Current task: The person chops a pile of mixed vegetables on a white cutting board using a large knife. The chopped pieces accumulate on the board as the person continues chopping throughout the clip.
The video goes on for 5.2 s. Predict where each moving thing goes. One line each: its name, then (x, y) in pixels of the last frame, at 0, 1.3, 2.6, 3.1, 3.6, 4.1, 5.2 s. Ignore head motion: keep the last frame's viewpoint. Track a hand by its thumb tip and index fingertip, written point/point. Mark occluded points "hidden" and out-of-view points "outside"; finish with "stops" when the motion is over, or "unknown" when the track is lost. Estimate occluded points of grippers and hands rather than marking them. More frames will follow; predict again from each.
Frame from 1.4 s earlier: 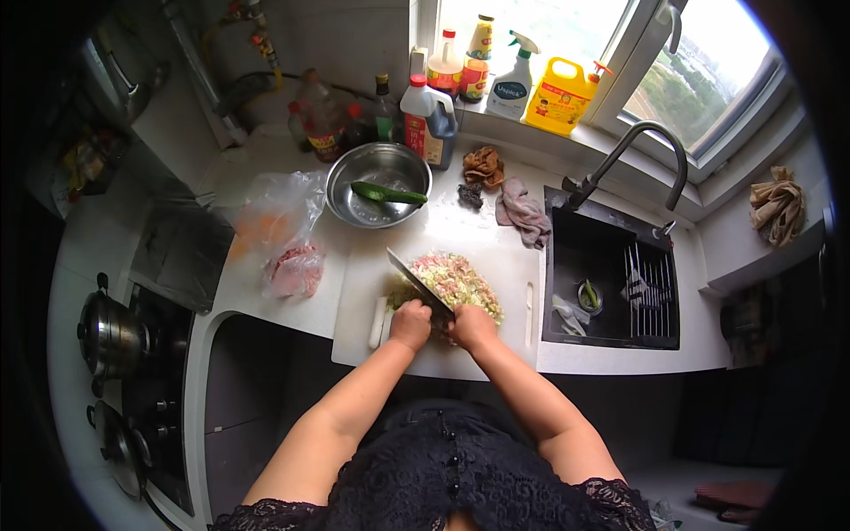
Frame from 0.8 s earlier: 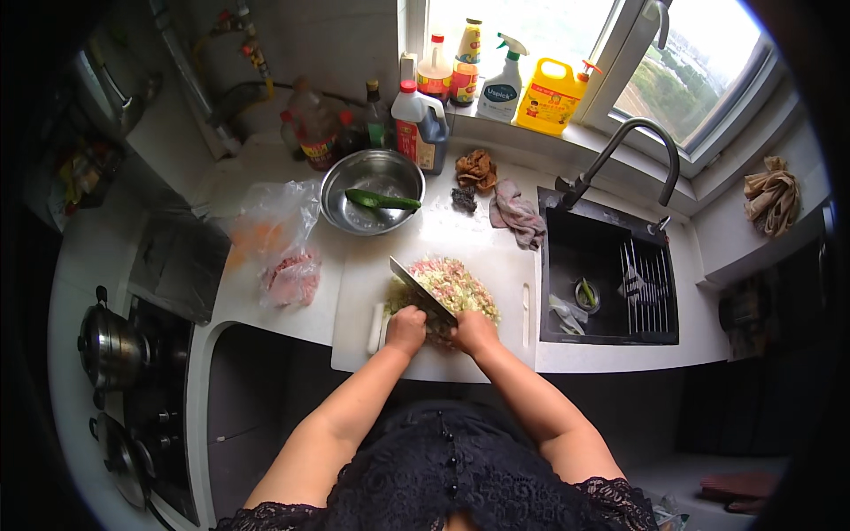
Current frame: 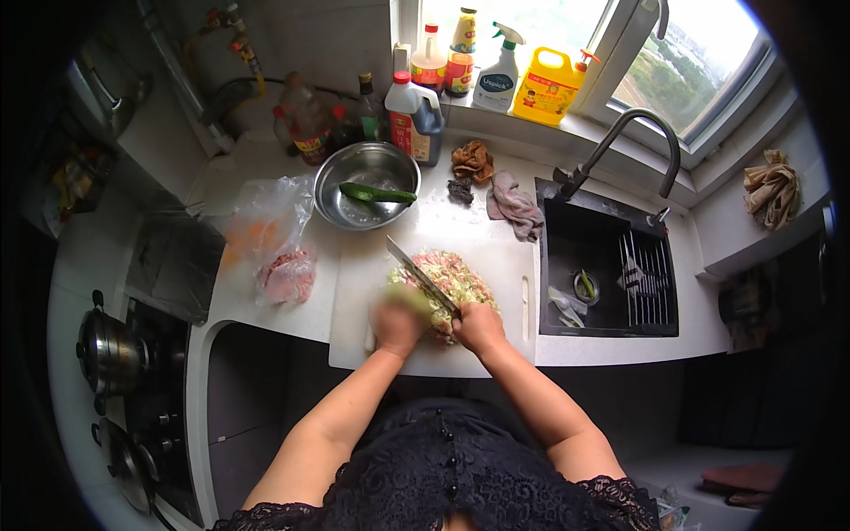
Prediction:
left hand: (419, 312)/(415, 312) (423, 317)/(420, 317) (424, 315)/(419, 316) (414, 310)/(411, 311) (416, 320)/(413, 319) (404, 332)/(401, 329) (430, 318)/(429, 314)

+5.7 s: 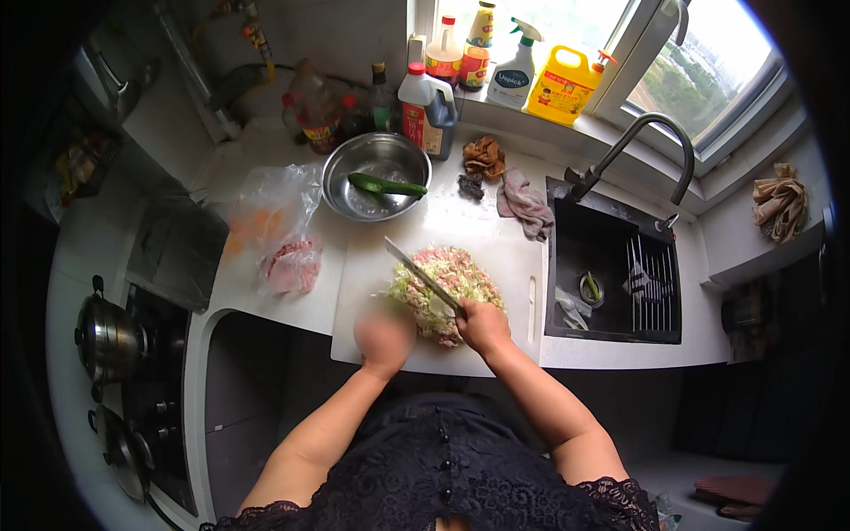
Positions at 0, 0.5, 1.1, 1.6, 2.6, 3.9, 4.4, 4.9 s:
large kitchen cleaver: (422, 275) (422, 293) (430, 270) (431, 271) (425, 275) (415, 289) (426, 290) (419, 283)
left hand: (402, 321)/(400, 322) (418, 328)/(417, 327) (420, 328)/(420, 324) unknown

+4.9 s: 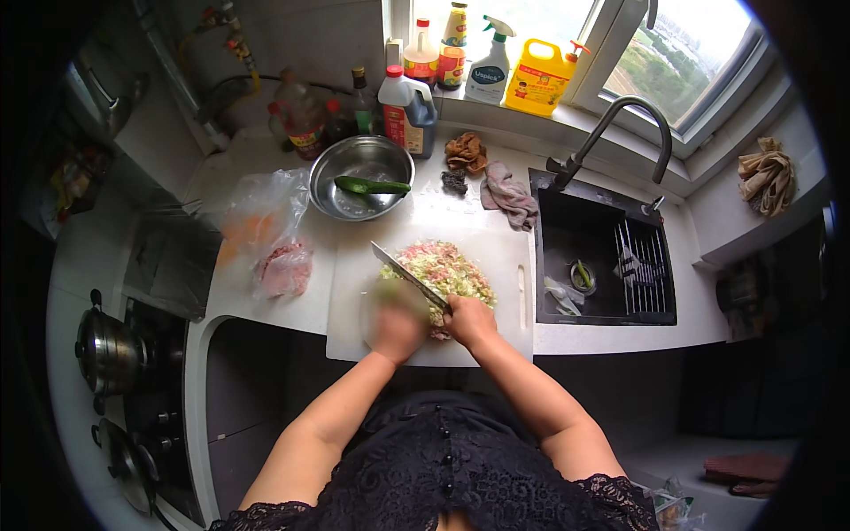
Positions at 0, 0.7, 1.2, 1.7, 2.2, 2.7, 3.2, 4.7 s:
large kitchen cleaver: (408, 276) (413, 281) (411, 284) (404, 280) (425, 271) (412, 273) (421, 278) (417, 279)
left hand: (417, 310)/(418, 304) (395, 309)/(390, 317) (385, 333)/(373, 320) (385, 334)/(365, 315) (376, 326)/(358, 310) (391, 320)/(375, 302) (388, 331)/(373, 313) (391, 332)/(375, 314)

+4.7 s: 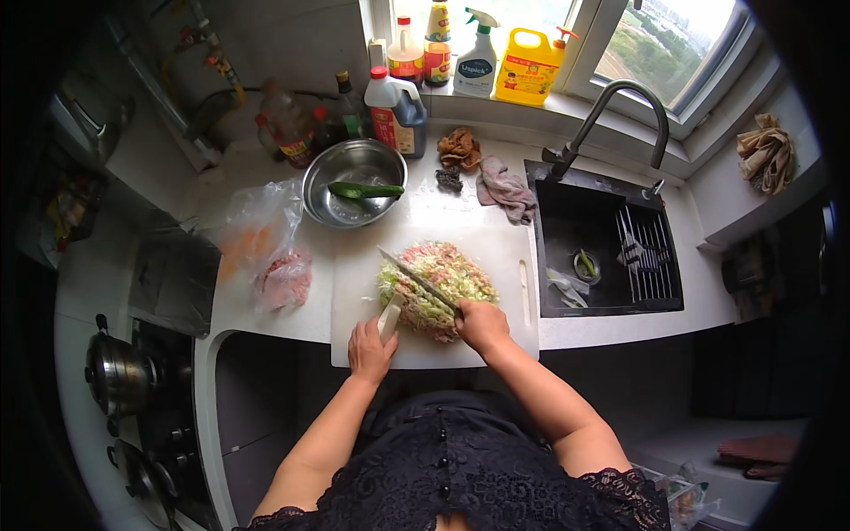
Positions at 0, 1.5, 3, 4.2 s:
white scallion stalks: (388, 320) (415, 311) stops
left hand: (396, 336)/(378, 318) (415, 326)/(413, 324) stops

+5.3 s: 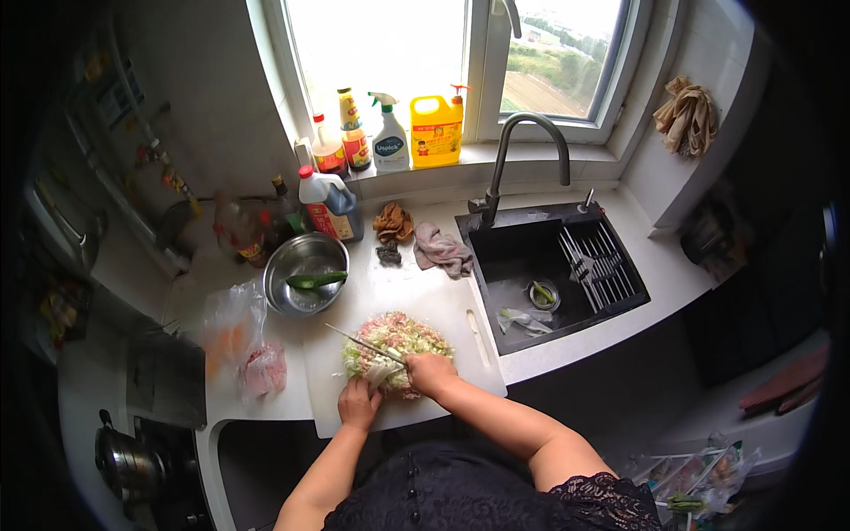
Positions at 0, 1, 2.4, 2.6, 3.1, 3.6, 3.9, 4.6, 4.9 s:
large kitchen cleaver: (368, 346) (379, 368) (403, 359) (395, 366) (384, 369) (381, 356) (383, 353) (367, 343) (366, 357)
left hand: (376, 391)/(369, 383) (379, 395)/(372, 387) (370, 394)/(362, 388) (367, 398)/(360, 390) (365, 404)/(358, 396) (368, 403)/(360, 396) (367, 405)/(360, 398) (372, 399)/(364, 392) (372, 399)/(365, 392)
right hand: (415, 371)/(412, 368) (418, 382)/(417, 382) (446, 355)/(445, 356) (446, 373)/(444, 374) (419, 381)/(420, 381) (420, 374)/(421, 373) (422, 370)/(424, 368) (412, 371)/(412, 368) (408, 375)/(405, 371)

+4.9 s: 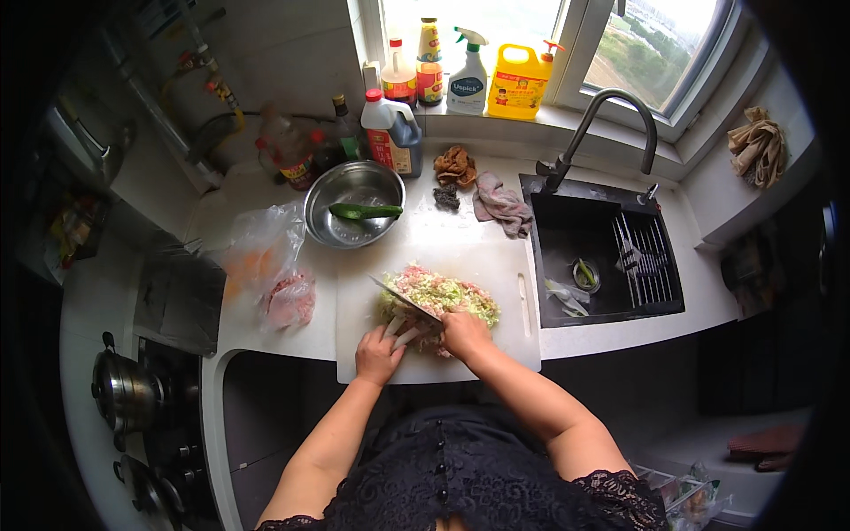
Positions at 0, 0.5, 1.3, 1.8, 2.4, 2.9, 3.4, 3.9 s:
large kitchen cleaver: (406, 303) (403, 312) (395, 300) (404, 300) (415, 300) (413, 287) (428, 287) (402, 290)
white scallion stalks: (400, 333) (403, 334) (403, 333) (405, 333) (370, 317) stops
left hand: (402, 348)/(396, 340) (403, 349)/(398, 339) (406, 347)/(401, 338) (405, 351)/(401, 342) (379, 331)/(368, 323) (379, 334)/(370, 320) (383, 337)/(376, 323) (369, 328)/(364, 317)
right hand: (447, 330)/(444, 325) (440, 338)/(443, 330) (441, 334)/(438, 330) (443, 332)/(445, 326) (449, 327)/(453, 324) (455, 323)/(458, 321) (465, 318)/(467, 315) (446, 325)/(449, 325)

